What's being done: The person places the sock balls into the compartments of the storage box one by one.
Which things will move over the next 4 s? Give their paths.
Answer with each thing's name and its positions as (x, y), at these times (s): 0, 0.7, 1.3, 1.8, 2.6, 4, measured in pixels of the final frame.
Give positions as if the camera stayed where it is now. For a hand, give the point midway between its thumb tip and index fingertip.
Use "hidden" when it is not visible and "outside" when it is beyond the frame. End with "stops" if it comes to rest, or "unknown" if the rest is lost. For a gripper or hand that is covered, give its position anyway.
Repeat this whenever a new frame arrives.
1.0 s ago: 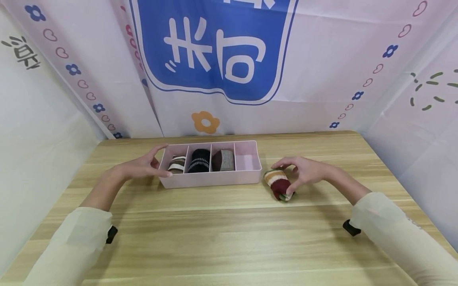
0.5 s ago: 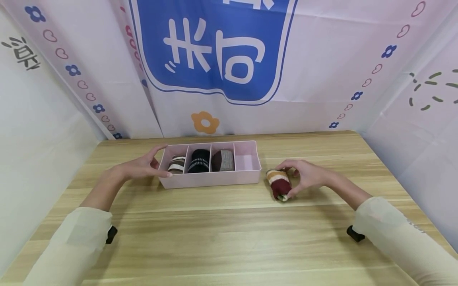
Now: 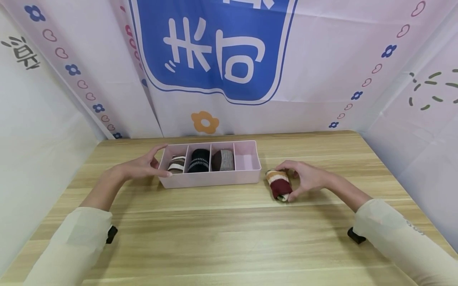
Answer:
maroon, cream and orange striped sock ball: (279, 185) (279, 184) (280, 179) (278, 165) (262, 152) (245, 161)
right hand: (274, 186) (275, 183) (275, 178) (275, 163) (258, 151) (240, 161)

